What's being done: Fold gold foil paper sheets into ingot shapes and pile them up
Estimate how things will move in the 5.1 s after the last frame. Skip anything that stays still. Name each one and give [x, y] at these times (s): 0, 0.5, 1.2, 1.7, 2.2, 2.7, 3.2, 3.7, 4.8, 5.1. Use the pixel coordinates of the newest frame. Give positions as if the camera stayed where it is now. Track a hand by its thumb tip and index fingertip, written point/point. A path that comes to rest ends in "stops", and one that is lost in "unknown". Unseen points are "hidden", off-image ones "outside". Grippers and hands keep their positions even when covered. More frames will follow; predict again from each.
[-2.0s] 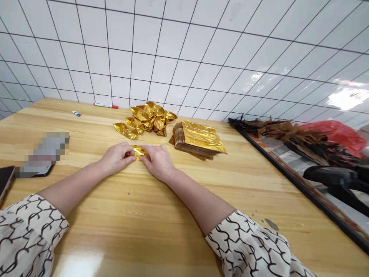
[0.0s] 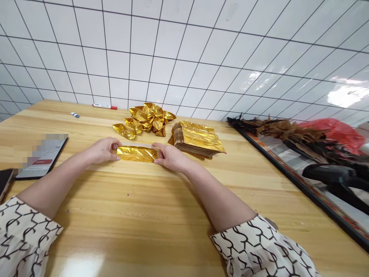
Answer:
left hand: [119, 158]/[121, 150] [120, 159]/[121, 150] [119, 157]/[127, 146] [124, 155]/[129, 145] [122, 152]/[126, 143] [120, 152]/[128, 142] [120, 151]/[129, 145] [120, 153]/[128, 155] [136, 163]/[142, 163] [133, 164]/[135, 166]
right hand: [155, 161]/[150, 147] [154, 161]/[150, 147] [153, 160]/[148, 143] [154, 160]/[146, 144] [153, 159]/[145, 142] [150, 156]/[143, 143] [154, 155]/[148, 153] [151, 158]/[147, 159] [136, 166]/[138, 159] [141, 164]/[146, 163]

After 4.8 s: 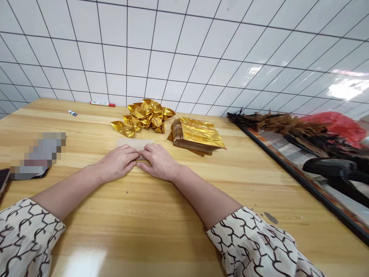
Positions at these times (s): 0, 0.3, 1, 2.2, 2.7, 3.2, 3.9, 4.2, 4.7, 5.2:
gold foil paper sheet: [136, 148] [138, 149] [138, 149] [138, 149] [138, 148] [137, 150] [138, 150] [137, 150] [137, 151] [131, 160]
left hand: [135, 161]/[142, 161] [133, 162]/[134, 163] unknown
right hand: [135, 163]/[137, 156] [140, 161]/[146, 160] [156, 160]/[158, 161] [139, 166]/[141, 159] [150, 164]/[154, 161] [147, 169]/[155, 164] [132, 169]/[139, 158] [140, 162]/[148, 163] [143, 169]/[153, 167] [127, 192]/[139, 184]

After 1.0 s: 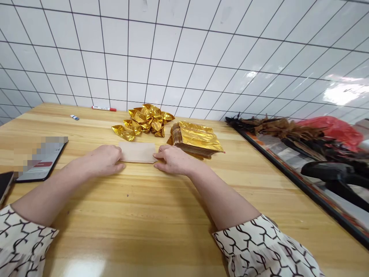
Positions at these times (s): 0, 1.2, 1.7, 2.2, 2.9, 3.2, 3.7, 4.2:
gold foil paper sheet: [138, 152] [138, 153] [139, 152] [137, 153] [138, 154] [137, 154] [137, 154] [131, 163]
right hand: [156, 164]/[158, 165] [139, 170]/[142, 162] [150, 167]/[154, 164] [147, 173]/[155, 168] [133, 173]/[139, 162] [140, 166]/[148, 167] [143, 172]/[153, 171] [127, 195]/[139, 187]

